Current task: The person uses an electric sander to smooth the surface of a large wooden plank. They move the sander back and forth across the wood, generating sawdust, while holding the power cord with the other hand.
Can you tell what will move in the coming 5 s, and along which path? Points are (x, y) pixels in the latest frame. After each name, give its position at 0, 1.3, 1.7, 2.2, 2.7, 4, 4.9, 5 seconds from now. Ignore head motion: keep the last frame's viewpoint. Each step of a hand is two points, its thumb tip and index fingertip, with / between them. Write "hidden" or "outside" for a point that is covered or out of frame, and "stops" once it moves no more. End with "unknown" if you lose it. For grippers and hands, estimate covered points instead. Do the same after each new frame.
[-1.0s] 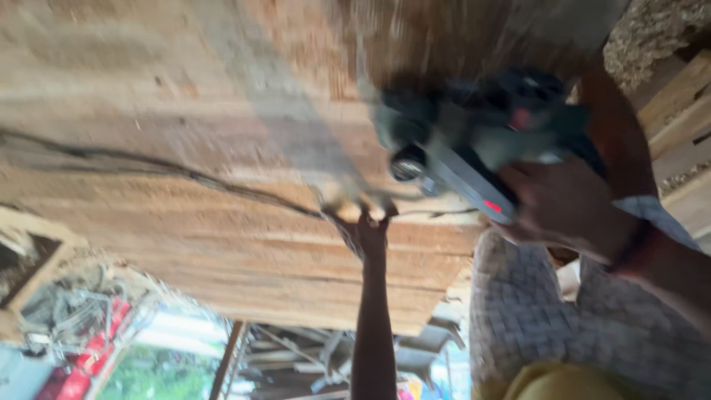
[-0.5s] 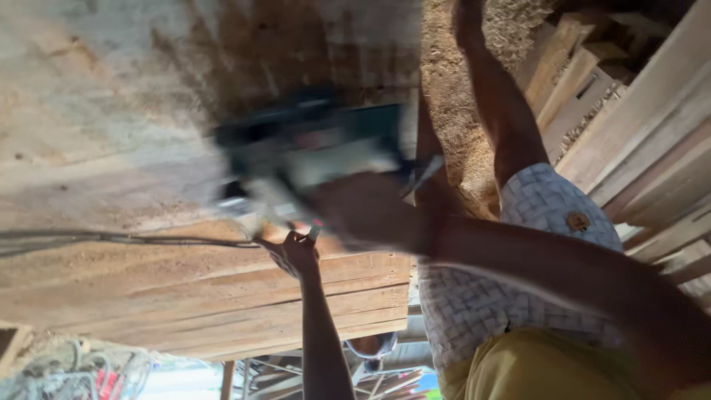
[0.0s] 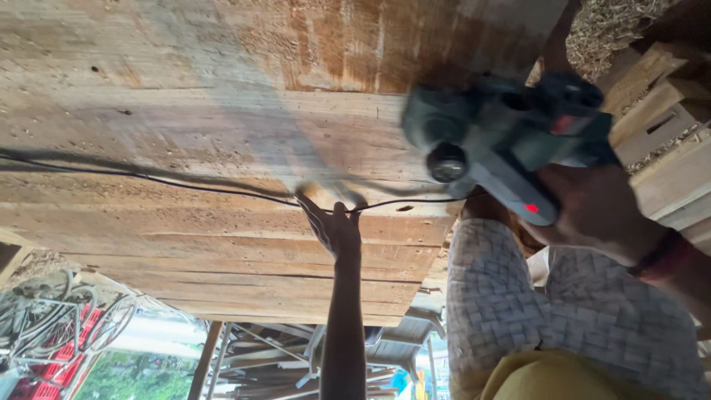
green electric planer: (502, 139) (567, 102) (456, 97) (323, 82) (631, 84) (513, 19) (529, 23) outside
black power cord: (256, 196) (261, 184) (233, 189) (223, 181) (280, 166) (230, 93) stops
left hand: (350, 200)/(332, 198) (362, 191)/(330, 190) (348, 186)/(319, 192) (334, 178)/(321, 182) (379, 179)/(348, 166) outside/(387, 34) (407, 87)/(368, 73) (431, 128)/(402, 108)
right hand: (517, 206)/(535, 187) (589, 171)/(608, 138) (478, 167)/(495, 143) (336, 174)/(348, 140) (655, 168)/(661, 133) (492, 96)/(519, 85) (532, 95)/(549, 67) (602, 105)/(605, 57)

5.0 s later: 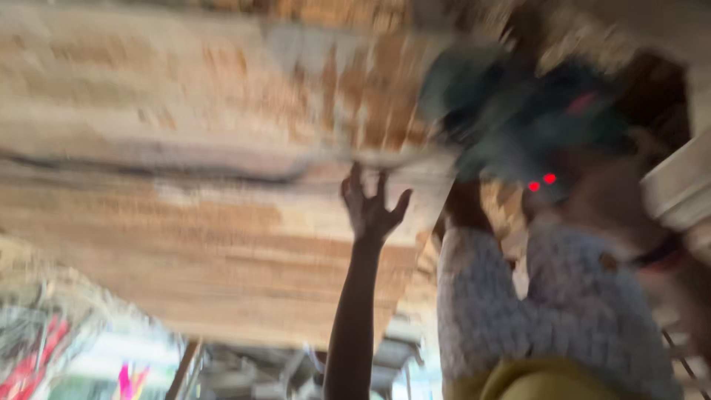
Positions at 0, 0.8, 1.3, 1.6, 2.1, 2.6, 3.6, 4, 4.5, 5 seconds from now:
green electric planer: (522, 117) (477, 83) (433, 78) (633, 119) (515, 90) (336, 50) (531, 81) (471, 59) (327, 27) (436, 45)
black power cord: (233, 178) (285, 183) (325, 178) (328, 172) (273, 177) (228, 193) (308, 223) (291, 203) (251, 215) (304, 216)
left hand: (405, 193)/(381, 173) (377, 192)/(362, 188) (387, 179)/(365, 190) (395, 192)/(377, 185) (381, 179)/(376, 188) (374, 175)/(370, 186) (393, 187)/(379, 178) (400, 177)/(387, 175) (396, 186)/(393, 170) (399, 188)/(396, 183)
right hand: (534, 203)/(536, 168) (504, 148)/(517, 127) (408, 170)/(453, 137) (647, 187)/(672, 167) (540, 157)/(561, 133) (370, 118)/(378, 85) (564, 149)/(580, 118) (496, 117)/(512, 86) (339, 51)/(352, 16) (451, 93)/(454, 34)

